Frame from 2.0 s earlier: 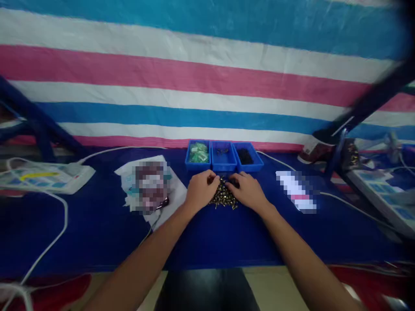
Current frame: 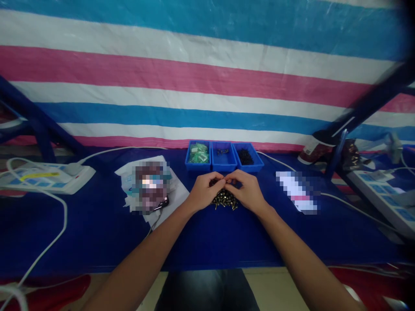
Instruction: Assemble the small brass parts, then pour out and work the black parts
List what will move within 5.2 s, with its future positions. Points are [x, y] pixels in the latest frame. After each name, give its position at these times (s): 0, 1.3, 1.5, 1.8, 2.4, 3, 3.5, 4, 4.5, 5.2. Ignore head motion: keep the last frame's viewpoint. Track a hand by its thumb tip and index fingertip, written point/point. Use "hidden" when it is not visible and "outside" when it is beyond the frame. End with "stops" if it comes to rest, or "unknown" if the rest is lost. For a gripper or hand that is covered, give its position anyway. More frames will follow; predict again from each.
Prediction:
small brass part: [225, 181] [224, 175] [223, 176] [228, 161] hidden hidden hidden hidden hidden hidden
left hand: [225, 180]/[228, 183] [223, 175]/[224, 180] [222, 174]/[223, 181] [215, 170]/[216, 179] [217, 176]/[218, 180] [218, 178]/[219, 180] [218, 176]/[218, 181] [221, 180]/[222, 181] [221, 180]/[219, 181] [225, 180]/[227, 182]
right hand: [225, 184]/[224, 181] [228, 177]/[223, 175] [229, 176]/[226, 180] [230, 171]/[231, 165] [234, 184]/[232, 183] [235, 186]/[231, 184] [234, 181]/[229, 181] [228, 183]/[221, 181] [228, 184]/[220, 184] [227, 184]/[222, 180]

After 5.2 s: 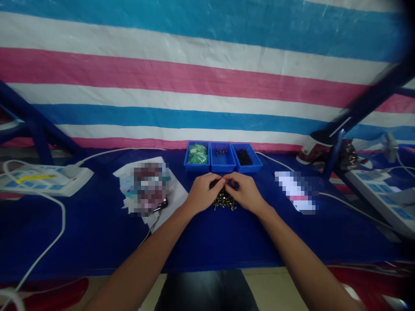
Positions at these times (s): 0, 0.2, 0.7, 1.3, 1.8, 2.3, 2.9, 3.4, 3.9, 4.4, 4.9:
left hand: [224, 180]/[226, 182] [224, 181]/[227, 182] [222, 181]/[225, 180] [216, 172]/[218, 177] [217, 176]/[218, 179] [217, 177]/[219, 180] [221, 180]/[222, 180] [224, 181]/[226, 181] [226, 182]/[227, 186] [222, 179]/[224, 185] [223, 178]/[226, 184]
right hand: [226, 185]/[221, 180] [226, 184]/[221, 179] [227, 180]/[222, 179] [231, 174]/[239, 185] [234, 170]/[237, 173] [237, 188]/[234, 187] [231, 181]/[226, 180] [228, 181]/[224, 174] [226, 184]/[226, 184] [225, 183]/[221, 181] [226, 183]/[220, 181]

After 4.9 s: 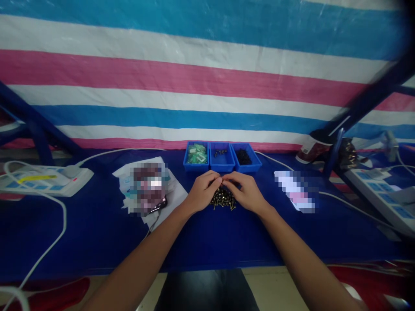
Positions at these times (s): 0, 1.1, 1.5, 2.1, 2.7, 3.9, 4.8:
small brass part: hidden hidden hidden [229, 177] [226, 182] [223, 179] [220, 179]
left hand: [222, 178]/[225, 184] [214, 172]/[213, 180] [216, 175]/[215, 181] [220, 179]/[220, 181] [225, 186]/[227, 183] [222, 182]/[224, 182] [218, 180]/[218, 182]
right hand: [225, 182]/[219, 181] [231, 177]/[233, 174] [235, 188]/[232, 187] [231, 178]/[227, 178] [227, 182]/[225, 179] [227, 183]/[222, 180] [225, 182]/[220, 180]

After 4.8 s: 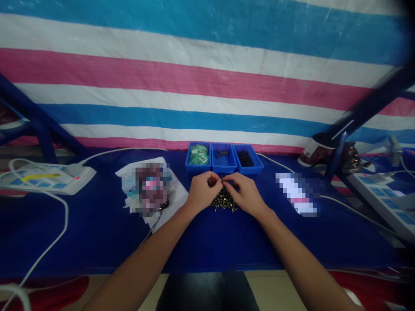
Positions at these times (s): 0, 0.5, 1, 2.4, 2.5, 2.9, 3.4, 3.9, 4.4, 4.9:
small brass part: hidden hidden [222, 186] [228, 179] [228, 179] [227, 178] [230, 167] hidden hidden hidden
left hand: [219, 182]/[220, 183] [216, 175]/[216, 176] [217, 185]/[221, 183] [226, 183]/[228, 179] [226, 183]/[228, 180] [224, 183]/[226, 180] [220, 179]/[222, 170] [216, 178]/[219, 177] [218, 179]/[220, 179] [225, 183]/[228, 182]
right hand: [227, 184]/[222, 182] [232, 175]/[236, 163] [225, 189]/[224, 188] [229, 179]/[228, 185] [229, 179]/[227, 185] [230, 177]/[233, 188] [232, 173]/[231, 171] [231, 188]/[230, 190] [234, 183]/[236, 183] [228, 183]/[227, 182]

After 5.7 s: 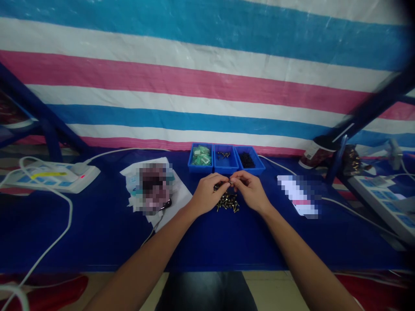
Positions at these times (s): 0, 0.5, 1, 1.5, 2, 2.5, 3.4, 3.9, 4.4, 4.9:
left hand: [229, 183]/[231, 185] [221, 181]/[223, 182] [224, 183]/[225, 184] [225, 180]/[227, 184] [226, 179]/[228, 185] [226, 179]/[227, 186] [227, 181]/[228, 184] [206, 164]/[211, 167] [218, 174]/[219, 175] [221, 178]/[223, 176]
right hand: [232, 179]/[231, 180] [228, 181]/[230, 187] [229, 182]/[227, 185] [228, 184]/[226, 184] [231, 181]/[226, 179] [229, 182]/[225, 181] [232, 177]/[233, 189] [235, 174]/[241, 164] [235, 191]/[230, 191] [238, 184]/[233, 182]

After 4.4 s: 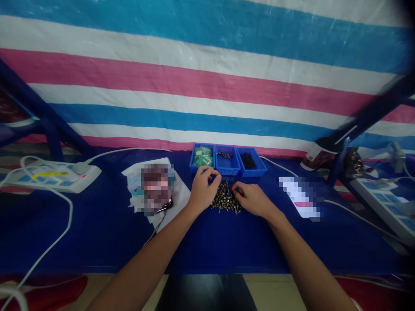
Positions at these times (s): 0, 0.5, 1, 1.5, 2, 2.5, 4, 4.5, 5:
left hand: [220, 176]/[221, 177] [223, 179]/[225, 178] [232, 184]/[231, 189] [231, 183]/[231, 187] [229, 185]/[229, 187] [230, 185]/[229, 187] [226, 183]/[225, 186] [221, 180]/[223, 180] [222, 181]/[224, 183]
right hand: [237, 192]/[232, 193] [240, 186]/[234, 184] [232, 180]/[230, 179] [233, 180]/[230, 178] [233, 181]/[227, 178] [234, 181]/[227, 178] [233, 179]/[236, 193] [229, 186]/[230, 184] [225, 194]/[228, 194]

